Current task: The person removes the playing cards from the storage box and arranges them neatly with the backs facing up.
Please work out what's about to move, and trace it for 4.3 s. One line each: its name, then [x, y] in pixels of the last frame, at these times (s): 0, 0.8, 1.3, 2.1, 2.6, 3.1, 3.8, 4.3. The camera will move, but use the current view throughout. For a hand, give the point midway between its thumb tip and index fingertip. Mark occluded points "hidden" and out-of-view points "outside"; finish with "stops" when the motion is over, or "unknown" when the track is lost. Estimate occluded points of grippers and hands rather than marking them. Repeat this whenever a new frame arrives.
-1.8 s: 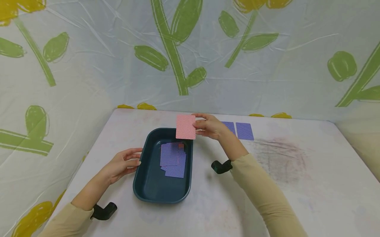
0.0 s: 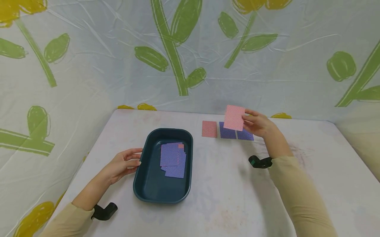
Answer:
red-backed playing card: [234, 118] [253, 125] [256, 128] [261, 132] stops
right hand: [249, 113] [266, 120] unknown

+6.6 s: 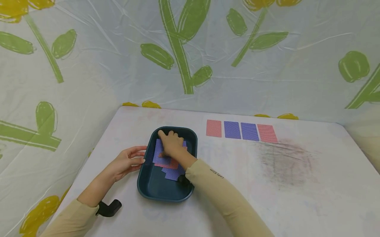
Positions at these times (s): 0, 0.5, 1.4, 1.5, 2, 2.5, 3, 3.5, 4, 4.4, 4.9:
blue-backed playing card: [161, 152] [162, 151] [163, 141] [166, 138] [183, 135] [205, 141] [215, 149] stops
right hand: [165, 147] [172, 145] [175, 135] [177, 134] [196, 128] [217, 133] [225, 141] stops

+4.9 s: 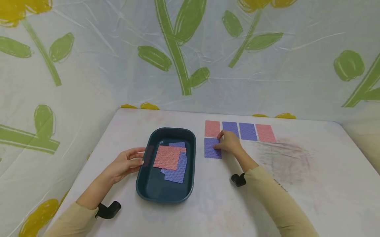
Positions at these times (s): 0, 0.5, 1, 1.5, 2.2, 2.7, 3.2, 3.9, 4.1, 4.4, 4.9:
red-backed playing card: [164, 157] [164, 157] [164, 157] [164, 157] [163, 157] [160, 157] [162, 154] [161, 149] [160, 148] [160, 147] [166, 143]
right hand: [223, 143] [211, 132] [186, 132] [172, 140] [169, 152] [169, 152] [170, 147] [171, 142] [171, 140] [172, 138] [177, 135]

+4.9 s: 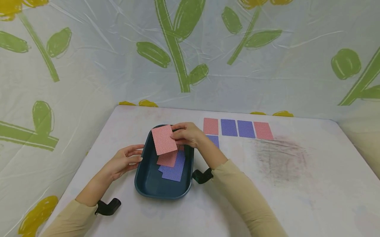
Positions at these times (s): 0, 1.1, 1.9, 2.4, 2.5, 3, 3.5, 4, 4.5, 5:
red-backed playing card: [164, 140] [181, 136] [196, 136] [209, 139] [211, 140] [224, 145] [232, 147] stops
right hand: [176, 132] [194, 130] [210, 130] [222, 134] [224, 135] [237, 140] [245, 143] [243, 145] [244, 143] [239, 141]

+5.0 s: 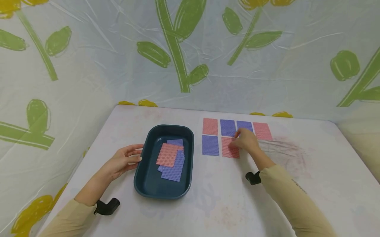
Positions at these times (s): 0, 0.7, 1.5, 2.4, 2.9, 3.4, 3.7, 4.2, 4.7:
red-backed playing card: [167, 155] [167, 155] [167, 155] [165, 155] [161, 156] [160, 149] [161, 148] [161, 146] [164, 141]
right hand: [238, 141] [188, 134] [172, 138] [171, 141] [170, 148] [170, 144] [172, 142] [171, 140] [175, 135]

